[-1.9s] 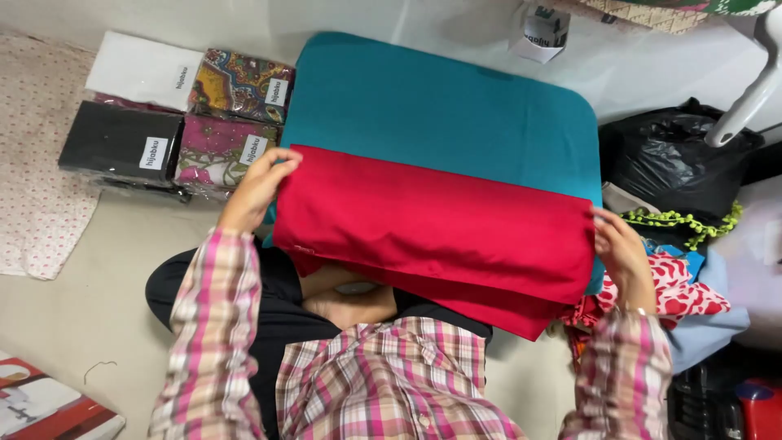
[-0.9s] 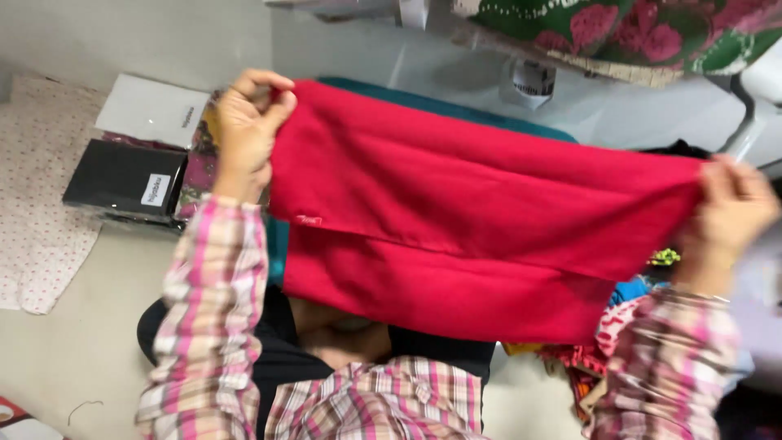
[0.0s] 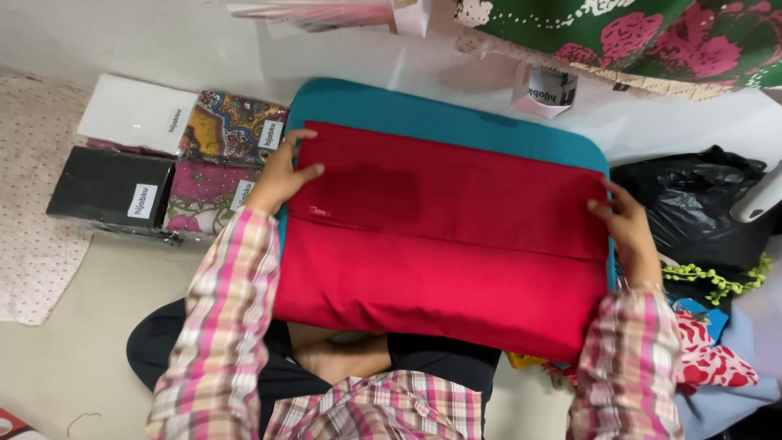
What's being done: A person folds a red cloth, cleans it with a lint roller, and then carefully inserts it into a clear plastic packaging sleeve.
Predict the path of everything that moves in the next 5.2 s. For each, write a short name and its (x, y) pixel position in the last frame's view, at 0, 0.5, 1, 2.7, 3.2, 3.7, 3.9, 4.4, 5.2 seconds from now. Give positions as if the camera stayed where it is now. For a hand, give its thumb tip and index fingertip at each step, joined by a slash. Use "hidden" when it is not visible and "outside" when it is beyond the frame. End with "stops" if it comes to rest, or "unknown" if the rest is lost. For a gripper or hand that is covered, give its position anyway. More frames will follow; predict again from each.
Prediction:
white lint roller with gray handle: (770, 181) (770, 181) (770, 181) (332, 161) (359, 184) (365, 231) (369, 185) (381, 249) (487, 174)
left hand: (322, 170)/(316, 138) (304, 196)/(300, 174) (316, 151)/(313, 131) unknown
right hand: (589, 205)/(600, 181) (597, 222)/(599, 213) (770, 168)/outside (356, 182)/(360, 153) (384, 197)/(391, 172) (400, 243)/(405, 211) (395, 204)/(402, 189) (407, 271)/(414, 233) (486, 202)/(501, 182)

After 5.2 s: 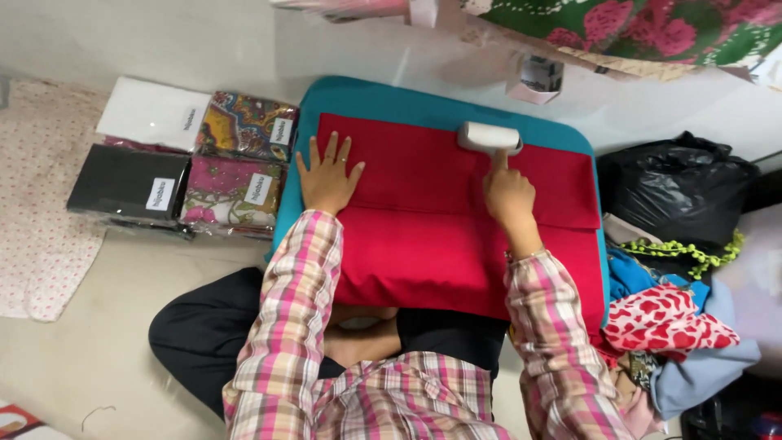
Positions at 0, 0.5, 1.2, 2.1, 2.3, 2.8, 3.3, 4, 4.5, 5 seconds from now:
white lint roller with gray handle: (492, 143) (569, 168) (569, 281) (419, 288) (498, 285) (392, 189) (384, 174) (553, 201) (596, 227) outside
left hand: (362, 165)/(347, 142) (363, 165)/(346, 143) (318, 243)/(294, 231) (387, 228)/(379, 196) (402, 235)/(393, 201) (367, 215)/(350, 190) (365, 218)/(351, 189) (375, 220)/(363, 192) stops
right hand: (488, 181)/(500, 162) (554, 202)/(568, 185) (595, 325)/(589, 289) (449, 327)/(438, 291) (509, 330)/(509, 295) (407, 225)/(407, 194) (392, 208)/(395, 183) (543, 235)/(552, 213) (575, 265)/(586, 245) outside

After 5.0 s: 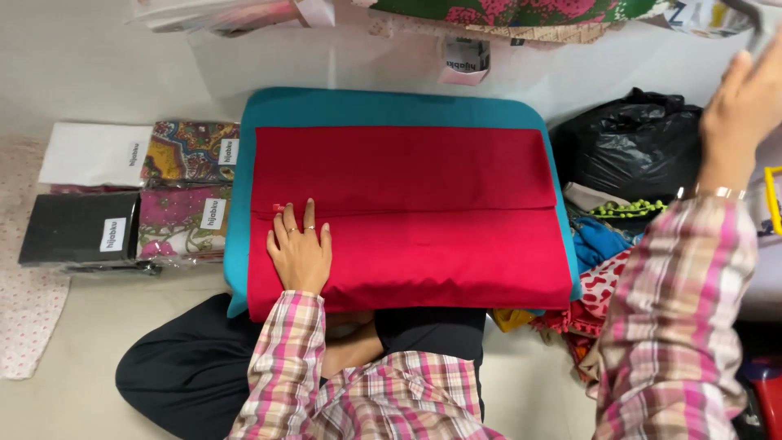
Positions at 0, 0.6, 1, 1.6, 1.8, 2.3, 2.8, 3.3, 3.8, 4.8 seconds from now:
red cloth: (407, 216) (407, 216) (401, 215) (398, 223) (401, 199) (406, 171) (405, 166) (423, 208) (404, 221) (404, 221)
white lint roller with gray handle: (748, 18) (647, 111) (647, 111) (647, 111) (647, 111) (647, 111) (647, 111) (647, 111) (647, 111) (285, 240)
left hand: (325, 226)/(309, 201) (311, 244)/(302, 220) (269, 313)/(239, 300) (258, 330)/(266, 294) (247, 237)/(245, 229) (278, 141)/(269, 141) (266, 126)/(259, 131) (231, 169)/(231, 154) (321, 206)/(311, 178) (260, 202)/(260, 167)
right hand: (741, 58)/(779, 26) (601, 211)/(598, 198) (551, 303)/(564, 280) (593, 279)/(587, 269) (593, 192)/(590, 190) (533, 130)/(538, 130) (545, 123)/(554, 131) (613, 144)/(621, 141) (698, 96)/(715, 84) (350, 267)/(333, 235)

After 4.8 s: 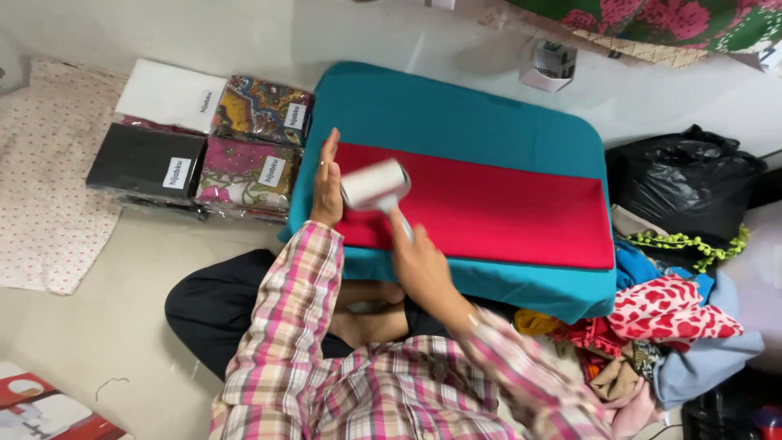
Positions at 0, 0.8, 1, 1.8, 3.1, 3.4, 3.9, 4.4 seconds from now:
white lint roller with gray handle: (380, 193) (444, 177) (452, 245) (569, 209) (575, 272) (572, 195) (558, 225) (509, 250)
left hand: (332, 164)/(334, 131) (385, 188)/(377, 157) stops
right hand: (401, 242)/(393, 208) (441, 227)/(454, 193) (456, 296)/(466, 256) (558, 246)/(576, 224) (580, 314)/(593, 289) (568, 233)/(583, 211) (556, 264)/(567, 240) (517, 285)/(522, 257)

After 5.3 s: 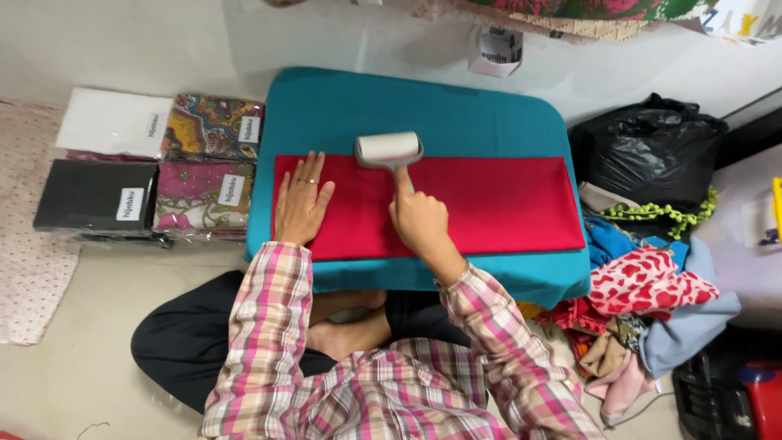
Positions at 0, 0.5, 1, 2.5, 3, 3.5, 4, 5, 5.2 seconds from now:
red cloth: (428, 205) (428, 205) (428, 205) (422, 209) (443, 125) (418, 194) stops
white lint roller with gray handle: (391, 155) (417, 208) (548, 233) (731, 49) (731, 49) (731, 49) (517, 98) (398, 150) (413, 206)
left hand: (332, 183)/(323, 155) (352, 202)/(340, 167) (353, 203)/(338, 167) (297, 177)/(298, 164) (236, 155)/(254, 144) (313, 198)/(304, 181) (313, 194)/(291, 161) (330, 204)/(311, 170) (336, 212)/(309, 171)
right hand: (396, 205)/(403, 173) (436, 262)/(436, 225) (543, 273)/(559, 247) (544, 181)/(538, 164) (655, 181)/(648, 173) (701, 102)/(761, 82) (536, 159)/(554, 127) (400, 198)/(409, 165) (419, 253)/(427, 217)

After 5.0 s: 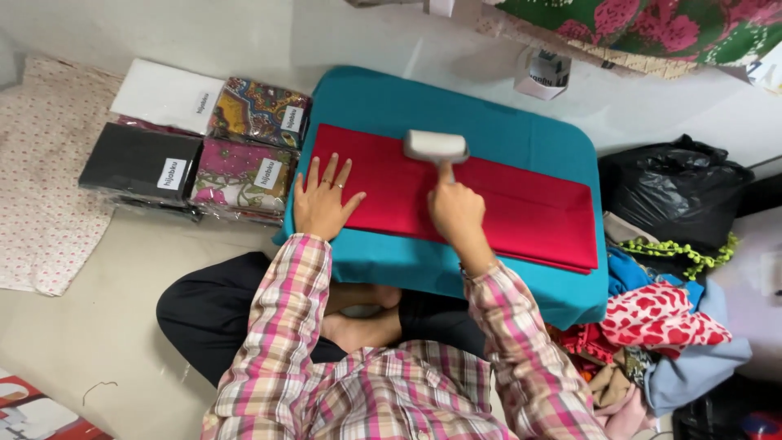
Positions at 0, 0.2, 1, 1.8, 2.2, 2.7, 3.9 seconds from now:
white lint roller with gray handle: (437, 153) (448, 206) (492, 244) (572, 217) (566, 235) (571, 188) (439, 164)
right hand: (433, 199)/(445, 168) (447, 253)/(458, 220) (498, 287)/(506, 255) (564, 249)/(578, 230) (555, 272)/(569, 252) (562, 219)/(577, 202) (436, 209)/(447, 178)

